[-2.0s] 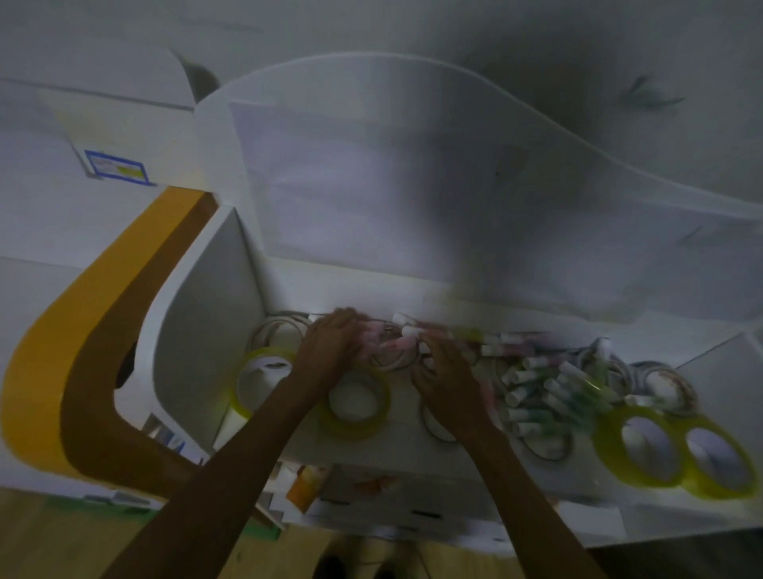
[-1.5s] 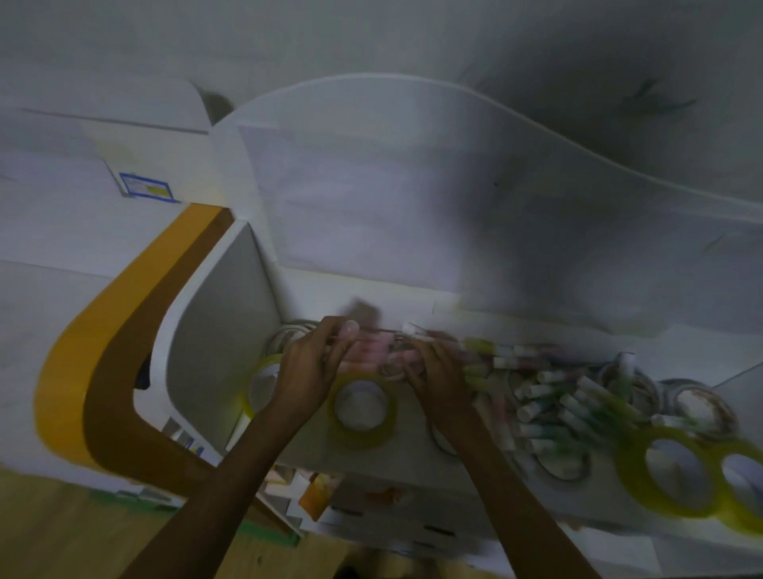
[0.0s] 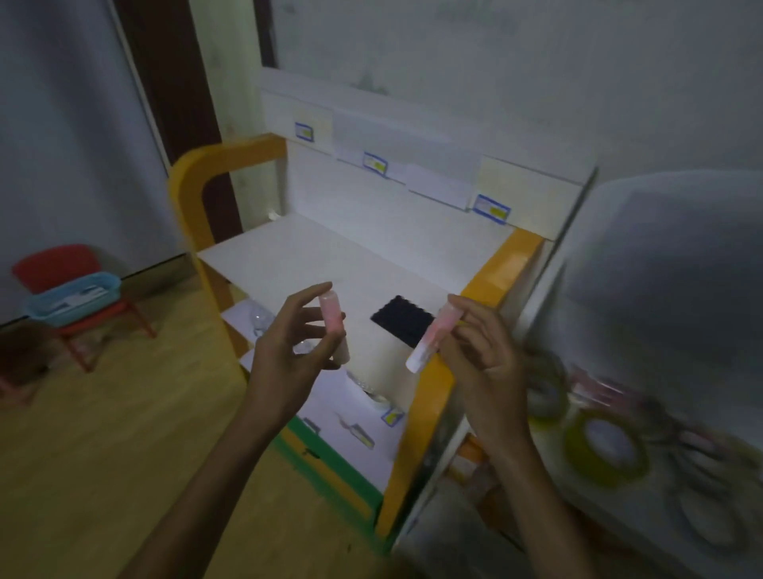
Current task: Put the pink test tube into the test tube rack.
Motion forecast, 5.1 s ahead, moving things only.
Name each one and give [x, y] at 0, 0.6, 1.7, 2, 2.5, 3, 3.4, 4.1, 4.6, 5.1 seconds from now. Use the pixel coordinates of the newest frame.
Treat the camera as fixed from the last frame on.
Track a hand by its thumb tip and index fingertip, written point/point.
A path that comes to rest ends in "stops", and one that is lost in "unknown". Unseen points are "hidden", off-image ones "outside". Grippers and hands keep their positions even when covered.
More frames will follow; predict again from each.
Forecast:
pink test tube: [334, 325] [306, 260] [401, 280] stops
pink test tube: [434, 338] [382, 290] [426, 297] [427, 300] [423, 300] [420, 295] [410, 293] [406, 286] stops
left hand: [340, 330]/[329, 290] [308, 267]/[310, 236] [400, 278]/[407, 270] [395, 281]/[405, 270] [397, 281]/[407, 270] [397, 282]/[408, 272] [395, 284]/[403, 267] [364, 290]/[378, 266] [342, 285]/[370, 265] [441, 435]/[497, 399]
right hand: [444, 339]/[449, 304] [375, 283]/[384, 265] [422, 288]/[435, 279] [423, 291]/[435, 282] [421, 291]/[433, 283] [416, 285]/[426, 278] [408, 287]/[417, 279] [401, 284]/[413, 273] [361, 287]/[395, 273] [495, 492]/[563, 486]

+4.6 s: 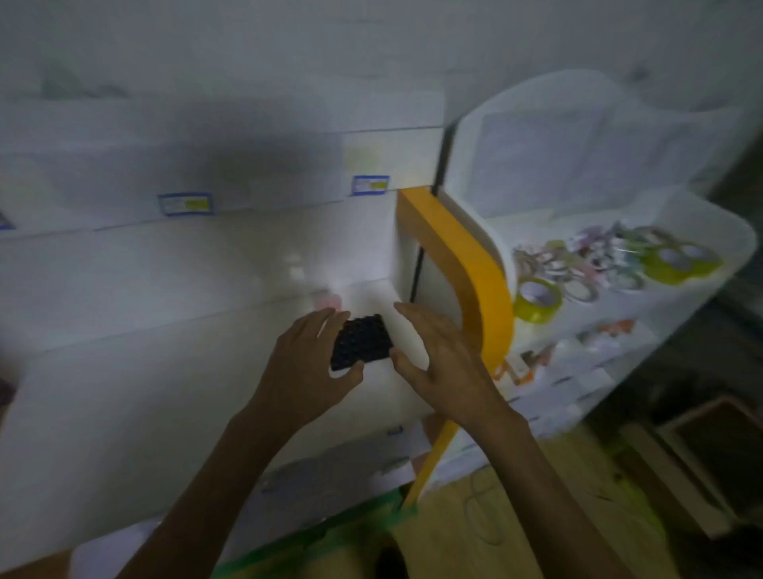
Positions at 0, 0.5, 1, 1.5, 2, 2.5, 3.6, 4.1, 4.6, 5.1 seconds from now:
pink test tube: hidden hidden hidden hidden hidden [505, 275] [525, 245] [521, 252] [582, 257] [563, 340]
pink test tube: hidden hidden hidden hidden hidden [534, 264] [507, 272] [550, 249] [582, 248] [586, 286]
left hand: [363, 366]/[343, 320] [626, 382]/[614, 323] [674, 330]/[626, 300] [551, 281]/[531, 277] [532, 281]/[515, 282] [522, 287]/[511, 280] [525, 243]/[530, 231] [524, 251]/[520, 236] [590, 265]/[577, 237] [554, 345]/[564, 308]
right hand: [394, 348]/[402, 305] [640, 377]/[658, 335] [689, 337]/[689, 306] [590, 276]/[581, 259] [549, 260]/[534, 251] [541, 261]/[528, 261] [518, 274]/[512, 272] [553, 240]/[552, 232] [582, 232]/[580, 223] [575, 272]/[578, 259]

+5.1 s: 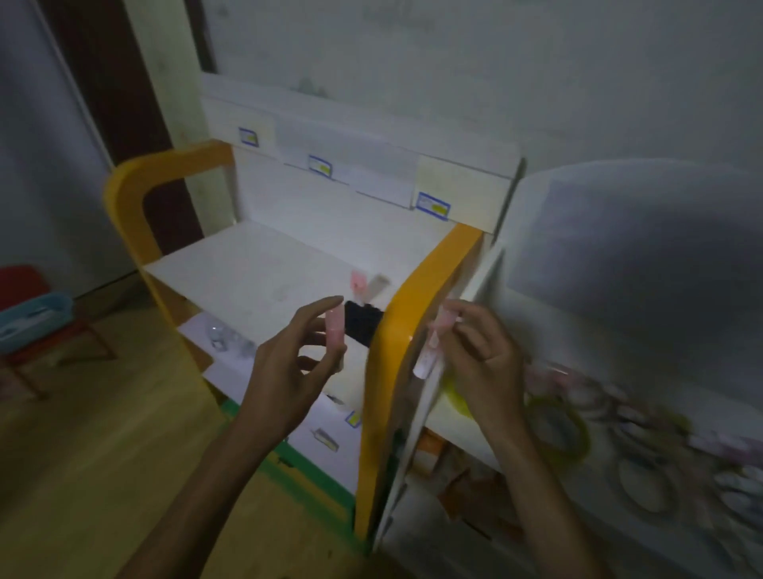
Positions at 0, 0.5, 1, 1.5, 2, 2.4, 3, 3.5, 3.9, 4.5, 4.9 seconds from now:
pink test tube: [335, 334] [223, 273] [299, 251] [369, 262] [369, 280] [366, 288] stops
pink test tube: [434, 343] [291, 277] [355, 289] [383, 292] [384, 298] [385, 301] [383, 298] [381, 298] stops
left hand: [338, 341]/[335, 298] [226, 278]/[225, 248] [305, 259]/[303, 231] [367, 260]/[374, 248] [372, 276]/[378, 271] [362, 285]/[377, 280] [365, 284]/[380, 278] [366, 282]/[381, 280] [354, 287]/[370, 260] [334, 297]/[349, 269] [328, 295]/[344, 269]
right hand: [436, 324]/[436, 308] [293, 271]/[293, 251] [360, 278]/[369, 272] [389, 285]/[396, 277] [394, 289]/[398, 282] [393, 293]/[398, 284] [387, 293]/[393, 281] [384, 291]/[390, 284] [380, 283]/[385, 278] [377, 292]/[382, 283] [376, 293]/[384, 286]

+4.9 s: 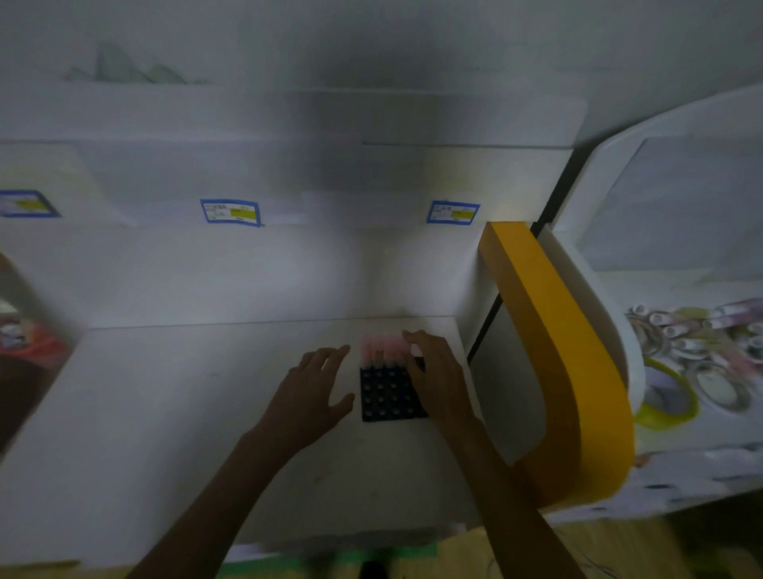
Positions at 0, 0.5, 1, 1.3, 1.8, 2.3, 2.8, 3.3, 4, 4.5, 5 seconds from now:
pink test tube: hidden hidden hidden hidden hidden [669, 319] [669, 319] [669, 319] [669, 321] [679, 320] [760, 319]
pink test tube: hidden hidden [739, 365] [739, 365] [739, 365] [739, 365] [750, 347] outside outside outside outside
left hand: [353, 394]/[345, 344] [369, 441]/[369, 381] outside outside outside outside/[727, 346] outside/[721, 342] [711, 364]/[673, 337] [692, 331]/[680, 317] [683, 322]/[679, 308] outside
right hand: [409, 352]/[407, 335] [421, 438]/[431, 388] outside outside outside [751, 384]/[749, 353] [756, 343]/[745, 346] outside outside outside outside

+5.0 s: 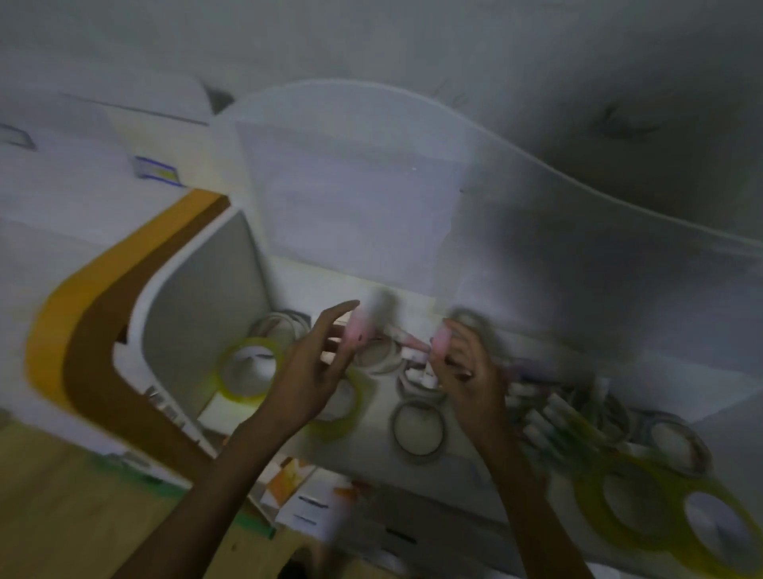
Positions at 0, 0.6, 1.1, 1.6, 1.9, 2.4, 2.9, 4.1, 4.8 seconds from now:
pink test tube: [353, 333] outside outside outside [28, 248] [100, 240] [122, 252] [150, 291] [142, 290]
pink test tube: [438, 351] [136, 361] outside [41, 283] [95, 273] [146, 285] [143, 297] [160, 300] [157, 292]
left hand: [358, 338]/[361, 307] outside outside outside [36, 259]/[19, 225] [98, 246]/[91, 221] [117, 254]/[119, 240] [137, 287]/[141, 291] [124, 295]/[142, 271]
right hand: [433, 349]/[445, 323] [132, 372]/[130, 325] outside [33, 287]/[39, 262] [87, 270]/[107, 253] [137, 281]/[155, 271] [134, 295]/[150, 282] [145, 297]/[170, 290] [149, 289]/[158, 276]

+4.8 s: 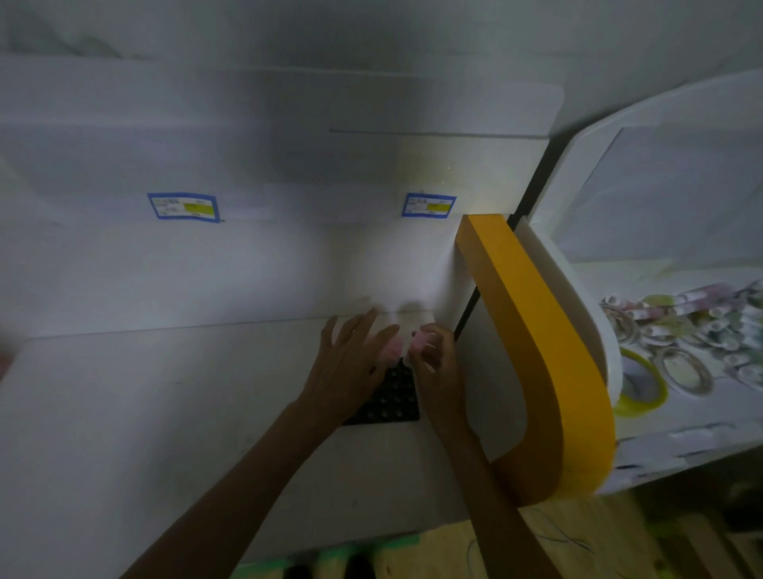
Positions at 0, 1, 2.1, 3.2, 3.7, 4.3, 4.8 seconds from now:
pink test tube: hidden hidden hidden [696, 314] [637, 301] [623, 304] [643, 300]
left hand: [380, 363]/[385, 329] [331, 404]/[325, 348] outside [661, 359]/[641, 316] [618, 346]/[590, 322] [615, 334]/[585, 308] [608, 327]/[586, 313]
right hand: [412, 345]/[418, 327] [402, 367]/[413, 331] outside [706, 348]/[691, 319] [646, 302]/[620, 296] [623, 307]/[622, 308] [642, 303]/[640, 295]

